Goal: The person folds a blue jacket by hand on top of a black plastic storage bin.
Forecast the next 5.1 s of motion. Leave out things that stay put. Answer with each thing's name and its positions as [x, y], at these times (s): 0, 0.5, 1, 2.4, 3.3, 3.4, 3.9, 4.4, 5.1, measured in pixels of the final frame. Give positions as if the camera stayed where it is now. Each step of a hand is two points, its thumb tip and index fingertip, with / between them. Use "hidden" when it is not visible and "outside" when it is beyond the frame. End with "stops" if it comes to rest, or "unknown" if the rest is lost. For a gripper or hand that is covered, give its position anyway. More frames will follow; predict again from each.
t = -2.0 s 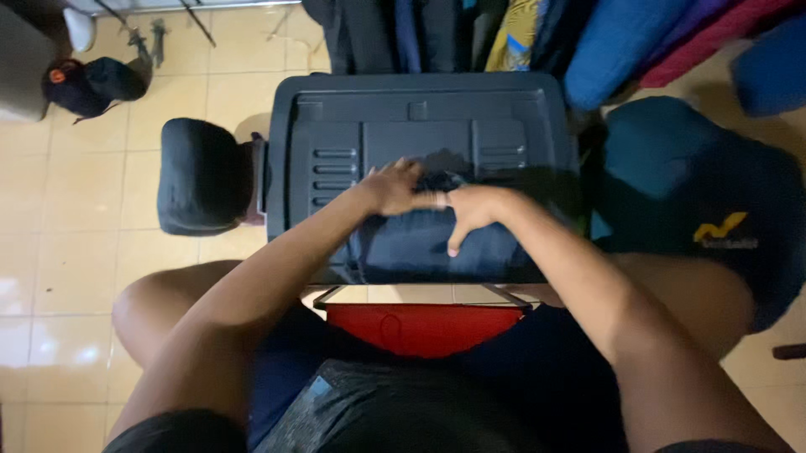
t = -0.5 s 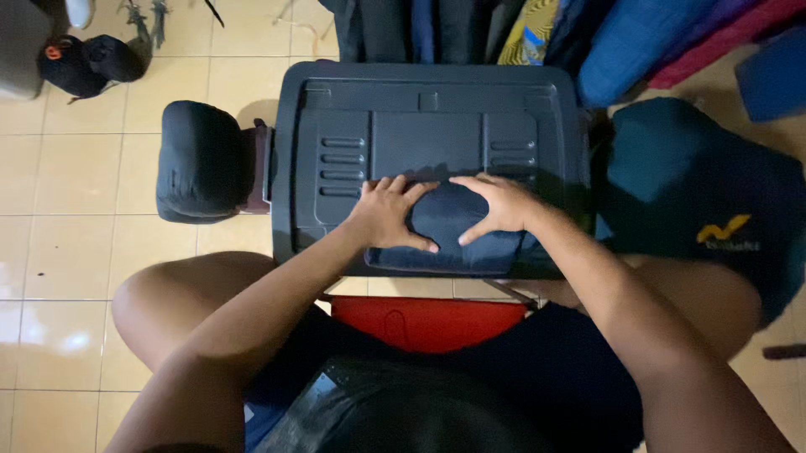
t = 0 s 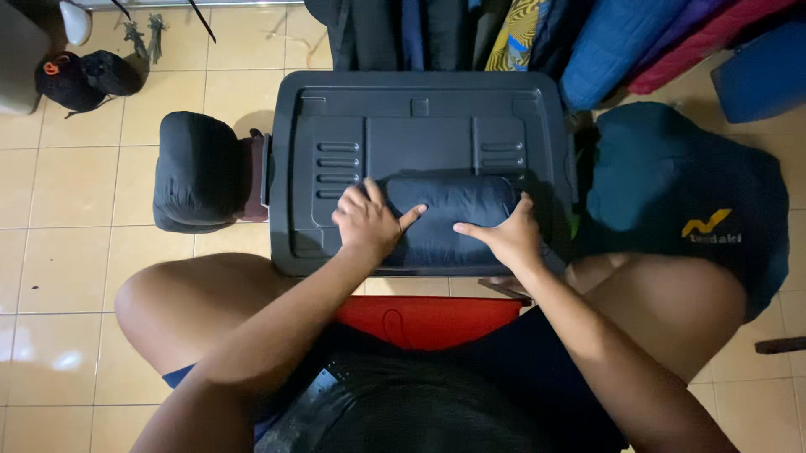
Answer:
rolled dark blue jacket: [443, 221] [438, 219] [435, 216] [437, 228] [429, 225] [431, 226] [425, 232] [446, 235] [434, 228]
left hand: [426, 206]/[376, 180] [410, 207]/[364, 190] [407, 195]/[370, 181] [452, 219]/[439, 174] [452, 252]/[438, 184] [461, 260]/[450, 194] [430, 190]/[423, 189] [449, 170]/[425, 166] [447, 169]/[441, 174]
right hand: [459, 222]/[523, 193] [469, 220]/[493, 222] [473, 209]/[487, 207] [520, 210]/[486, 232] [513, 204]/[521, 194] [532, 198]/[536, 188] [435, 268]/[429, 196] [434, 286]/[431, 217] [422, 246]/[433, 195]

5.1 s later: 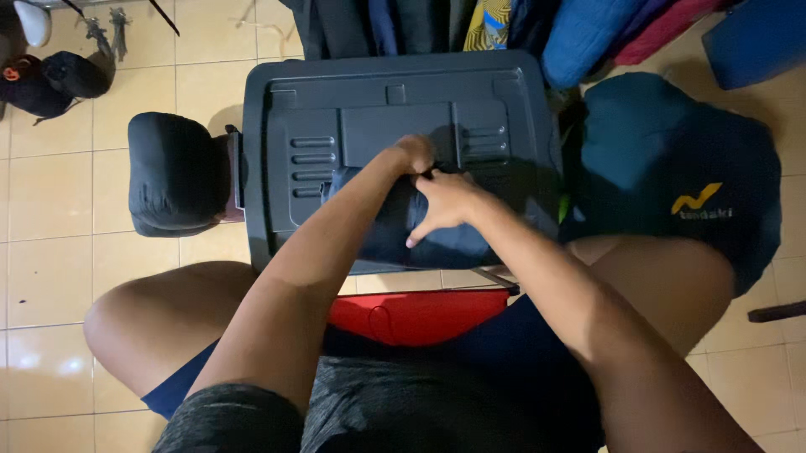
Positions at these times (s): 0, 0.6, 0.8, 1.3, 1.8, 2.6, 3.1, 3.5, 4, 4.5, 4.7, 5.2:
navy stuff sack with yellow logo: [703, 190] [703, 190] [703, 190] [703, 190] [734, 199] [741, 209] [748, 205] [732, 183] [371, 99] [258, 193] [258, 193] [286, 210]
left hand: [431, 160]/[425, 165] [431, 175]/[413, 167] [411, 196]/[390, 198] [409, 194]/[413, 180] [411, 248]/[422, 195] [367, 199]/[380, 188] unknown
right hand: [404, 246]/[415, 191] [409, 253]/[418, 209] [403, 254]/[407, 204] [423, 244]/[433, 180] [619, 151]/[630, 150] [669, 206]/[662, 213] [676, 192]/[679, 190] [674, 154]/[666, 167] [412, 135]/[404, 92] [389, 265]/[384, 191] [402, 281]/[392, 193] [404, 279]/[392, 197]

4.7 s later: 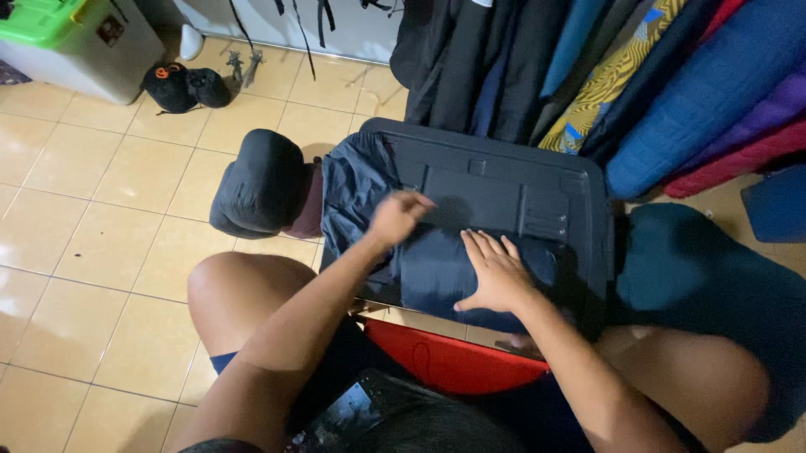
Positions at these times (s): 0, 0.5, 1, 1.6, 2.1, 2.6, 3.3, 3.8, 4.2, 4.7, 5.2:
rolled dark blue jacket: [479, 277] [470, 274] [481, 277] [517, 285] stops
navy stuff sack with yellow logo: [358, 201] [361, 228] [362, 237] [374, 238] [387, 219] [392, 207] [414, 215] [401, 205] [386, 205] [398, 124] [406, 162]
left hand: [426, 218]/[432, 216] [360, 231]/[364, 227] [438, 303]/[449, 234] [467, 312]/[466, 242] [429, 221]/[416, 203] [436, 203]/[429, 203] [414, 194]/[420, 178] [369, 184]/[374, 149] [357, 190]/[359, 177] [418, 193]/[426, 185] [378, 190]/[386, 182]
right hand: [454, 310]/[464, 234] [457, 309]/[464, 236] [456, 269]/[462, 232] [454, 215]/[459, 217] [455, 200]/[453, 202] [437, 208]/[436, 196] [446, 205]/[463, 169] [465, 196]/[460, 183] [454, 204]/[452, 191] [463, 188]/[455, 179] [452, 196]/[455, 184]

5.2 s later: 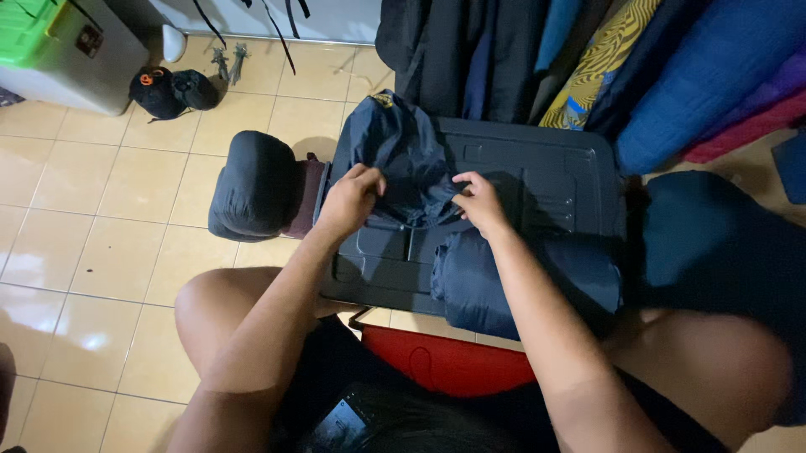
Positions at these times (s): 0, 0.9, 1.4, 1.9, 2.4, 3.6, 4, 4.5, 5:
rolled dark blue jacket: [526, 286] [526, 286] [526, 286] [533, 289] [531, 290] [529, 253] [507, 271] [504, 271] [503, 282]
navy stuff sack with yellow logo: [397, 164] [403, 177] [402, 173] [399, 196] stops
left hand: [370, 197]/[377, 188] [397, 210]/[415, 193] [354, 185]/[369, 178] [485, 326]/[496, 254] [479, 329]/[496, 266] [509, 303]/[516, 225] [484, 318]/[504, 268] [486, 314]/[503, 264] [520, 259]/[501, 206]
right hand: [451, 193]/[454, 179] [430, 214]/[445, 165] [461, 181]/[464, 177] [518, 169]/[512, 166] [501, 230]/[528, 236] [526, 300]/[521, 260] [529, 285]/[537, 253] [503, 346]/[509, 257] [513, 310]/[516, 274]

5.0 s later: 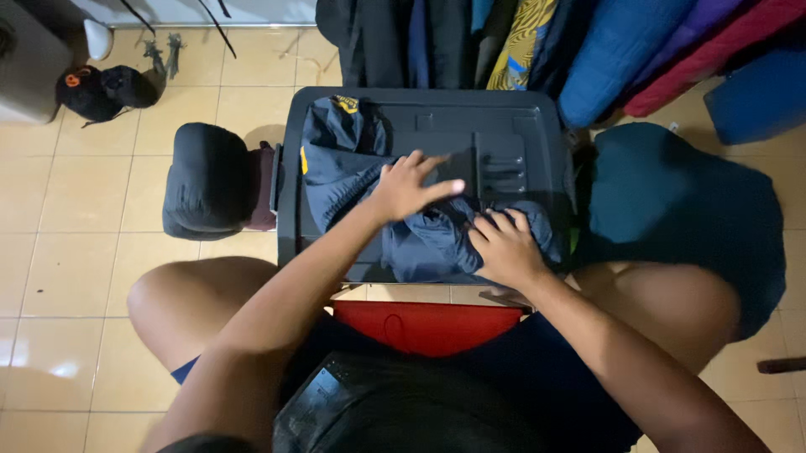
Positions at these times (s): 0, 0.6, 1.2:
left hand: [465, 207]/[446, 161] [452, 295]/[462, 224] [411, 278]/[453, 252]
right hand: [471, 264]/[470, 228] [484, 263]/[470, 205] [459, 281]/[457, 212]

